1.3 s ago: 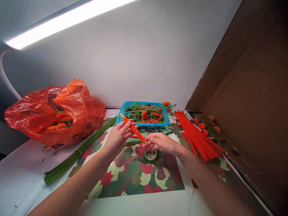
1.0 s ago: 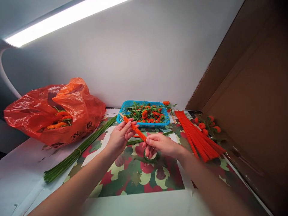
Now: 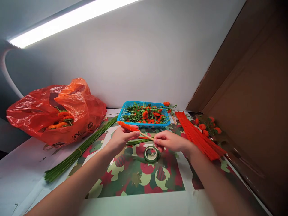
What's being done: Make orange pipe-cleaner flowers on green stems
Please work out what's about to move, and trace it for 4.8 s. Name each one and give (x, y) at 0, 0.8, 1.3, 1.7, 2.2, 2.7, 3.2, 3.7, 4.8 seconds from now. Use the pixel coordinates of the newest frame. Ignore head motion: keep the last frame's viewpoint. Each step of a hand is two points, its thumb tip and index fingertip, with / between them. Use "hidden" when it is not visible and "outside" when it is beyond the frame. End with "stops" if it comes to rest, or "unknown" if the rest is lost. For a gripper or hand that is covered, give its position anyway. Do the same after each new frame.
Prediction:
coiled orange pipe cleaner: (129, 127) (123, 126) (124, 129) (130, 132) (124, 124) (111, 120) (124, 122) (125, 123) (134, 128)
green flower stem: (140, 141) (140, 141) (140, 141) (144, 139) (145, 140) (155, 107) (175, 109) (181, 109) (192, 123)
left hand: (141, 133)/(138, 130) (134, 124)/(135, 130) (130, 124)/(132, 129) (135, 130)/(130, 132) (122, 118)/(126, 124) (110, 114)/(112, 118) (126, 120)/(126, 122) (128, 121)/(128, 123) (141, 129)/(140, 129)
right hand: (153, 142)/(158, 148) (163, 135)/(162, 135) (159, 139)/(159, 140) (155, 138)/(154, 139) (154, 136)/(153, 139) (162, 122)/(160, 118) (166, 119)/(168, 129) (170, 132)/(171, 133) (154, 127)/(153, 127)

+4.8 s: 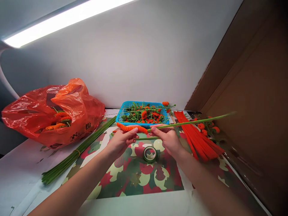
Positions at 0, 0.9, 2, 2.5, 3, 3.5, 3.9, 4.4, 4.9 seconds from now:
coiled orange pipe cleaner: (132, 128) (131, 127) (131, 127) (128, 125) (128, 118) (120, 118) (126, 120) stops
green flower stem: (189, 122) (181, 126) (180, 124) (170, 121) (166, 124) (148, 130) (157, 129) stops
left hand: (140, 129)/(139, 129) (138, 127)/(136, 127) (139, 128)/(138, 128) (136, 125)/(136, 124) (121, 115)/(125, 113) (119, 115)/(114, 116) (123, 117)/(119, 119) (124, 118)/(121, 119) (126, 119)/(122, 120)
right hand: (152, 127)/(152, 127) (156, 124)/(157, 123) (156, 124)/(157, 125) (162, 120)/(163, 121) (159, 122)/(160, 124) (153, 128)/(153, 129) stops

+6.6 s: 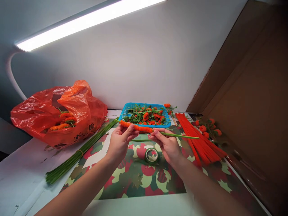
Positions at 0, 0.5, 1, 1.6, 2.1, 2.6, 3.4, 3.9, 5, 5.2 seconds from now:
coiled orange pipe cleaner: (136, 128) (132, 124) (131, 124) (130, 123) (130, 123) (132, 124) (133, 125) (133, 125) (134, 128) (132, 127)
green flower stem: (157, 132) (151, 126) (151, 126) (150, 125) (150, 125) (151, 126) (152, 129) (152, 129) (152, 131) (149, 128)
left hand: (135, 124)/(131, 125) (130, 122)/(126, 123) (129, 121)/(125, 123) (129, 119)/(124, 123) (129, 120)/(124, 124) (130, 121)/(126, 123) (132, 122)/(127, 123) (132, 122)/(128, 123) (136, 124)/(134, 124) (132, 124)/(129, 122)
right hand: (155, 131)/(154, 131) (160, 125)/(160, 124) (161, 124)/(161, 124) (161, 125)/(161, 125) (160, 125)/(160, 125) (158, 126)/(158, 126) (157, 128)/(157, 128) (156, 129)/(156, 128) (154, 130)/(153, 131) (158, 127)/(158, 126)

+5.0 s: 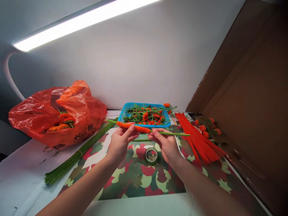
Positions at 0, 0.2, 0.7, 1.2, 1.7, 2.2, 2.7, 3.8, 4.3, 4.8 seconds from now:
coiled orange pipe cleaner: (134, 128) (132, 127) (148, 156) (139, 138) (138, 139) (136, 144) (127, 133) (141, 150) (140, 151) (139, 145)
green flower stem: (151, 131) (149, 128) (150, 132) (153, 131) (152, 131) (157, 147) (145, 132) (158, 148) (156, 150) (155, 146)
left hand: (135, 124)/(133, 125) (132, 124)/(128, 122) (144, 153)/(143, 156) (147, 136)/(147, 134) (149, 137)/(149, 135) (137, 127)/(137, 127) (119, 118)/(120, 118) (146, 138)/(147, 135) (147, 138)/(147, 132) (144, 135)/(146, 132)
right hand: (153, 130)/(153, 131) (157, 127)/(157, 125) (151, 135)/(145, 133) (150, 133)/(147, 128) (150, 135)/(146, 130) (180, 116)/(179, 111) (158, 125)/(157, 124) (159, 133)/(152, 133) (155, 134)/(149, 135) (157, 132)/(153, 134)

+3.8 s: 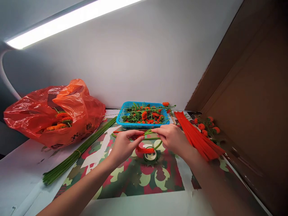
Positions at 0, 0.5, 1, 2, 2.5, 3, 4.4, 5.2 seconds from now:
coiled orange pipe cleaner: (140, 149) (138, 150) (138, 144) (141, 152) (138, 157) (137, 161) (139, 156) (141, 156)
green flower stem: (157, 146) (155, 149) (154, 144) (154, 154) (152, 161) stops
left hand: (145, 137)/(146, 134) (146, 137)/(146, 131) (143, 134)/(144, 131) (144, 144)/(148, 145) (142, 150)/(143, 147) (142, 152)/(145, 148) (144, 153)/(142, 148) (144, 154)/(145, 150)
right hand: (158, 132)/(151, 132) (154, 133)/(148, 134) (155, 131)/(152, 133) (158, 143)/(156, 146) (156, 148)/(155, 151) (157, 149)/(156, 153) (155, 151)/(156, 150) (158, 150)/(154, 152)

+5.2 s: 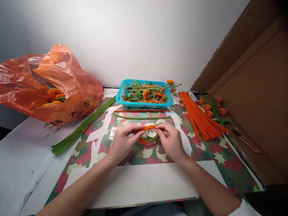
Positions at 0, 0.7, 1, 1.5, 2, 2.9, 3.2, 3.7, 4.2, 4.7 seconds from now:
coiled orange pipe cleaner: (142, 134) (146, 132) (143, 131) (144, 130) (143, 131) (138, 130) (141, 126) (142, 140) (137, 155) (139, 152)
green flower stem: (152, 139) (153, 138) (153, 139) (152, 139) (152, 140) (151, 137) (152, 137) (138, 146) (128, 160) (133, 156)
left hand: (145, 132)/(146, 128) (144, 133)/(148, 131) (147, 135)/(147, 127) (145, 132)/(146, 129) (145, 129)/(145, 127) (137, 123)/(136, 127) (127, 117)/(127, 121) (140, 130)/(144, 134) (150, 138)/(151, 152) (149, 138)/(149, 152)
right hand: (159, 129)/(156, 130) (160, 129)/(155, 132) (158, 129)/(156, 129) (158, 129)/(156, 130) (158, 129)/(156, 131) (160, 126)/(161, 134) (161, 125)/(163, 133) (159, 128)/(161, 135) (149, 137)/(152, 145) (157, 127)/(158, 134)

